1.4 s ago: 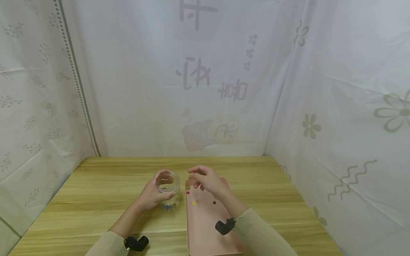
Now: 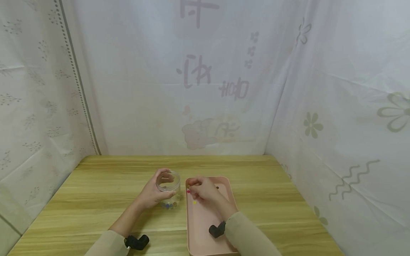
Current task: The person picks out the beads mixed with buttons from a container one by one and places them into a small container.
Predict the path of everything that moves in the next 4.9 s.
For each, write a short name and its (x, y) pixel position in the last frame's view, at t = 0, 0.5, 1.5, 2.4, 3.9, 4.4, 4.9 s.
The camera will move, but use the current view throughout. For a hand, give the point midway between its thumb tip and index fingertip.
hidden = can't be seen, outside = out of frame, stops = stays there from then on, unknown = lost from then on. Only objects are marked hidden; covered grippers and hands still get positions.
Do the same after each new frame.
small yellow-green bead: (188, 188) (189, 188) (189, 188) (194, 178) (182, 170) (177, 172) (175, 176)
right hand: (197, 188) (196, 190) (197, 188) (201, 179) (188, 170) (183, 174) (181, 177)

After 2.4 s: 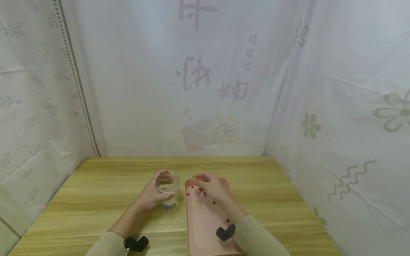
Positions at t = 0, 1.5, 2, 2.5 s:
small yellow-green bead: (193, 179) (181, 171) (177, 173) (174, 177)
right hand: (201, 180) (188, 171) (183, 175) (181, 177)

